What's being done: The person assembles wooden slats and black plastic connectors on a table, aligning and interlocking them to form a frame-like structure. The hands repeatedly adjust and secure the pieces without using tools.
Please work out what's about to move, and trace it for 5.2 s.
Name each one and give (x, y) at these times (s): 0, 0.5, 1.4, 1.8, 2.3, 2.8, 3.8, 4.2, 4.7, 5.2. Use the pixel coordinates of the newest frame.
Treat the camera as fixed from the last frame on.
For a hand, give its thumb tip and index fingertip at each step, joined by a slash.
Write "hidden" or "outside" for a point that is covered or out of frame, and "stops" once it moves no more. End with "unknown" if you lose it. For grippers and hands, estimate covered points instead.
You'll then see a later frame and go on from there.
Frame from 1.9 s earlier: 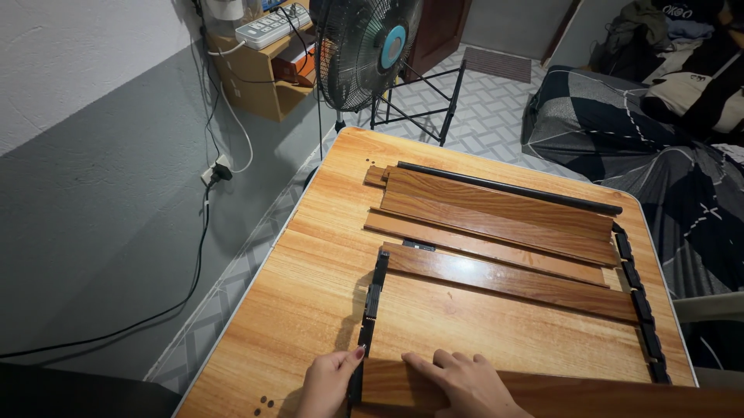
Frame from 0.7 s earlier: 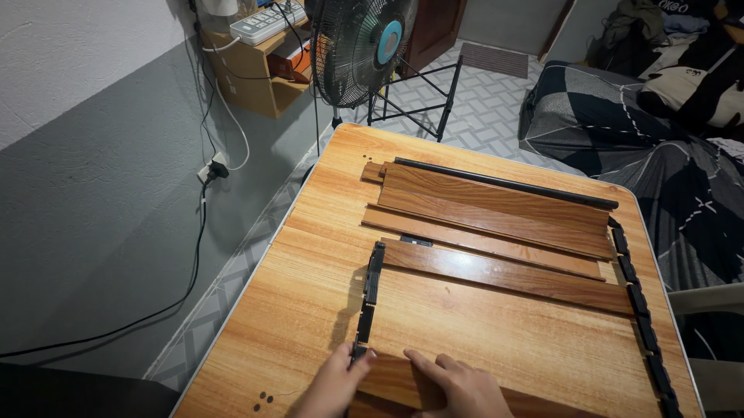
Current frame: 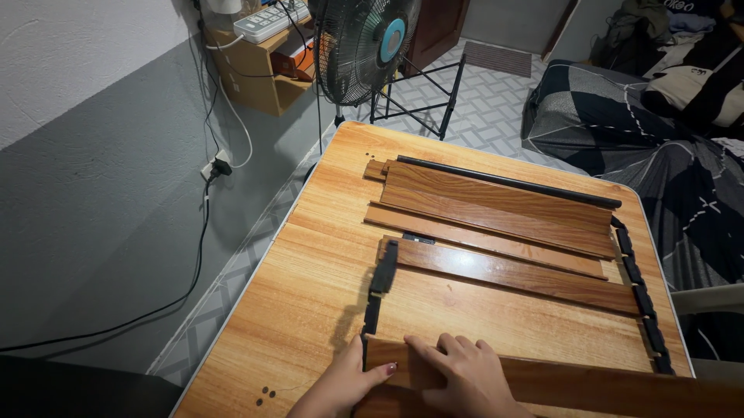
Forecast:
wood-grain slat: (517, 379) (518, 383) (529, 377) (520, 376) (513, 383) (521, 392) (524, 393) (515, 381) stops
panel of joined wooden slats: (395, 403) (390, 404) outside outside outside outside outside outside stops
black plastic connector strip: (379, 286) (372, 284) (402, 272) stops
black plastic connector strip: (641, 295) (641, 295) (641, 295) (649, 305) (660, 310) (701, 336) (716, 339) (695, 336) (730, 351) (711, 346)
left hand: (395, 367)/(380, 335) (362, 319)/(379, 341) (397, 302)/(370, 274) (567, 381)/(565, 357) outside/(601, 386) outside/(581, 394) (610, 416)/(580, 389) (601, 408)/(571, 387) stops
right hand: (432, 393)/(406, 333) (409, 401)/(398, 335) (679, 402)/(690, 388) (669, 399)/(664, 398) (653, 395)/(678, 406) (692, 414)/(665, 413) (712, 406)/(688, 399) (697, 412)/(665, 415) outside (703, 415)/(676, 416)

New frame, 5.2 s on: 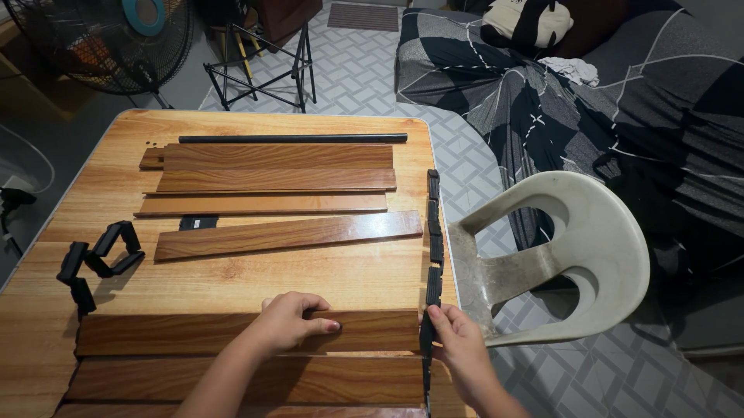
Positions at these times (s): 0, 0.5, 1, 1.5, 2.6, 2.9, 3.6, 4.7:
panel of joined wooden slats: (256, 389) (256, 389) (256, 389) (256, 389) (244, 395) (240, 393) (239, 409) (245, 416)
black plastic connector strip: (436, 246) (427, 249) (431, 251) (423, 253) (410, 247) (411, 241) (412, 253) (445, 266)
left hand: (338, 329)/(330, 320) (334, 314)/(325, 323) (389, 376)/(376, 312) (389, 364)/(363, 318) (407, 330)/(386, 324) (405, 343)/(381, 307) (347, 309)/(316, 330) (341, 285)/(313, 334)
right hand: (432, 307)/(421, 315) (423, 323)/(414, 311) (429, 321)/(417, 317) (426, 338)/(411, 325) (441, 300)/(407, 326) (433, 285)/(401, 308) (436, 289)/(384, 313) (457, 290)/(411, 328)

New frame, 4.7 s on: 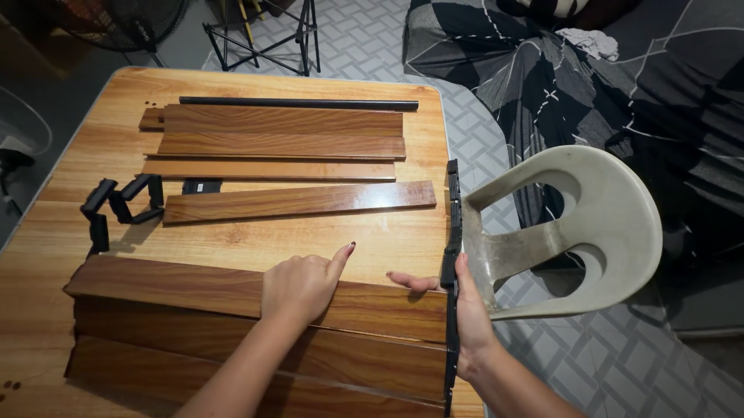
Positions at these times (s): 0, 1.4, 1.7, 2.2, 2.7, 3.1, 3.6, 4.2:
wood-grain slat: (258, 295) (273, 306) (267, 305) (268, 296) (262, 288) (259, 287) (258, 297) (255, 299)
panel of joined wooden slats: (258, 366) (317, 355) (316, 351) (287, 351) (287, 341) (279, 343) (256, 361) (256, 361)
black plastic connector strip: (455, 232) (438, 205) (426, 203) (430, 208) (432, 214) (428, 215) (421, 207) (419, 214)
left hand: (350, 249)/(321, 296) (343, 238)/(328, 291) (344, 242)/(326, 290) (329, 237)/(310, 283) (313, 233)/(294, 278) (302, 231)/(288, 274) (316, 246)/(296, 288) (319, 245)/(294, 296)
right hand: (467, 256)/(420, 291) (460, 277)/(448, 290) (467, 265)/(446, 287) (463, 272)/(438, 275) (458, 278)/(434, 283) (452, 280)/(429, 286) (436, 298)/(414, 316) (431, 312)/(422, 339)

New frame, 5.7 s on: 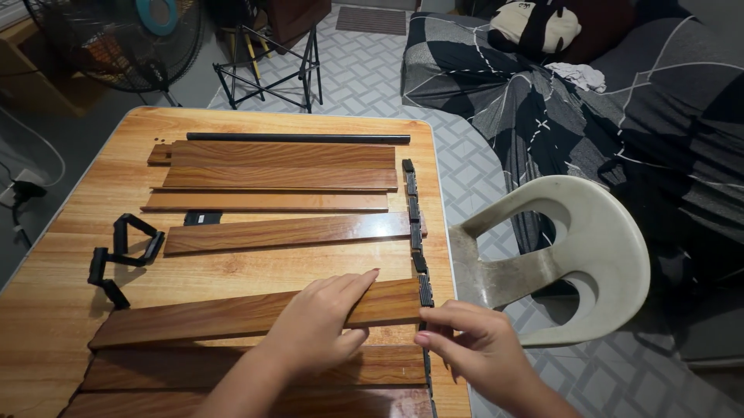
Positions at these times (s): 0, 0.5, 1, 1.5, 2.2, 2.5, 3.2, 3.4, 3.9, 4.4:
left hand: (364, 332)/(374, 268) (355, 327)/(369, 279) (357, 329)/(369, 277) (368, 323)/(373, 279) (357, 331)/(369, 288) (355, 332)/(371, 292) (355, 331)/(367, 287) (364, 334)/(371, 288) (386, 349)/(374, 287) (391, 361)/(372, 300)
right hand: (423, 340)/(414, 315) (413, 331)/(415, 313) (432, 297)/(417, 302) (417, 305)/(397, 316) (397, 326)/(418, 335) (393, 321)/(415, 337) (451, 310)/(428, 302) (427, 297)/(445, 292) (416, 318)/(408, 314) (425, 305)/(416, 312)

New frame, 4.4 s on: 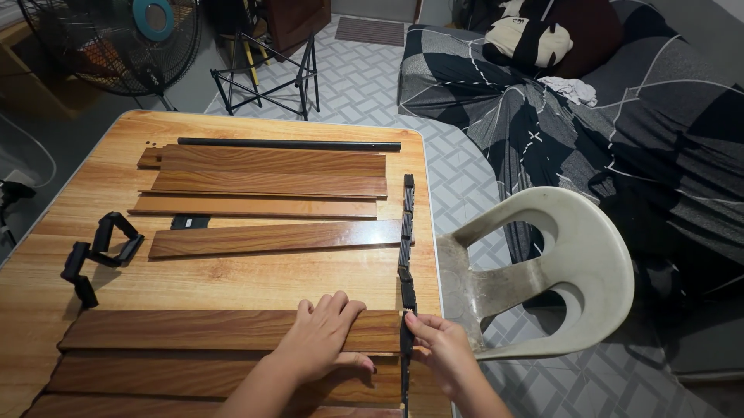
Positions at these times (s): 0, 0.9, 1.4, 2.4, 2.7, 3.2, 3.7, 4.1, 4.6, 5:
panel of joined wooden slats: (227, 392) (184, 365) (214, 375) (217, 381) (207, 380) (206, 385) (214, 380) (201, 368) (195, 374) (216, 398)
black plastic connector strip: (405, 253) (391, 246) (392, 246) (387, 245) (391, 250) (393, 247) (394, 249) (399, 255) (396, 253) (392, 249)
left hand: (374, 372)/(357, 309) (380, 344)/(353, 312) (381, 315)/(357, 318) (387, 316)/(362, 324) (388, 324)/(365, 330) (393, 315)/(369, 325) (378, 290)/(354, 330) (374, 288)/(361, 328) (375, 285)/(374, 324) (375, 278)/(359, 314)
right hand: (410, 315)/(402, 322) (413, 309)/(397, 314) (408, 311)/(389, 310) (373, 348)/(383, 318) (378, 357)/(393, 327) (385, 337)/(386, 316) (422, 284)/(393, 315) (421, 288)/(379, 317) (407, 285)/(367, 309) (414, 273)/(366, 307)

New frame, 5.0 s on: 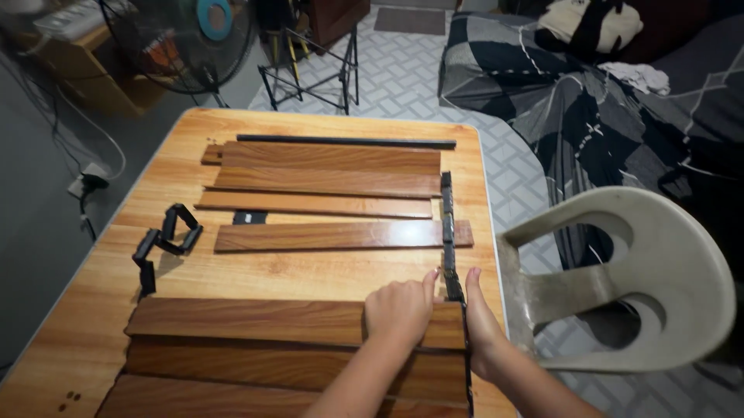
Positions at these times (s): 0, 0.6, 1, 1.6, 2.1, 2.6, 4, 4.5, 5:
wood-grain slat: (296, 322) (290, 307) (294, 309) (301, 318) (316, 321) (320, 343) (254, 337) stops
panel of joined wooden slats: (285, 381) (288, 376) (291, 382) (282, 388) (287, 384) (292, 392) (166, 342) hidden hidden
black plastic connector strip: (164, 243) (164, 243) (164, 243) (164, 243) (164, 243) (164, 243) (185, 246) (182, 239) (177, 224)
black plastic connector strip: (449, 242) (449, 233) (450, 236) (456, 242) (468, 234) stops
left hand: (436, 272)/(418, 307) (436, 272)/(416, 300) (374, 348)/(363, 313) (286, 359)/(280, 309) (306, 379)/(290, 322) (274, 380)/(264, 325) (192, 245)/(198, 239) (212, 253)/(219, 253) (195, 245)/(188, 248)
right hand: (477, 269)/(424, 301) (459, 328)/(432, 336) (478, 343)/(447, 343) (459, 356)/(460, 347) (373, 398)/(400, 338) (380, 414)/(396, 347) (202, 243)/(226, 237) (197, 208)/(211, 213) (258, 250)/(267, 210)

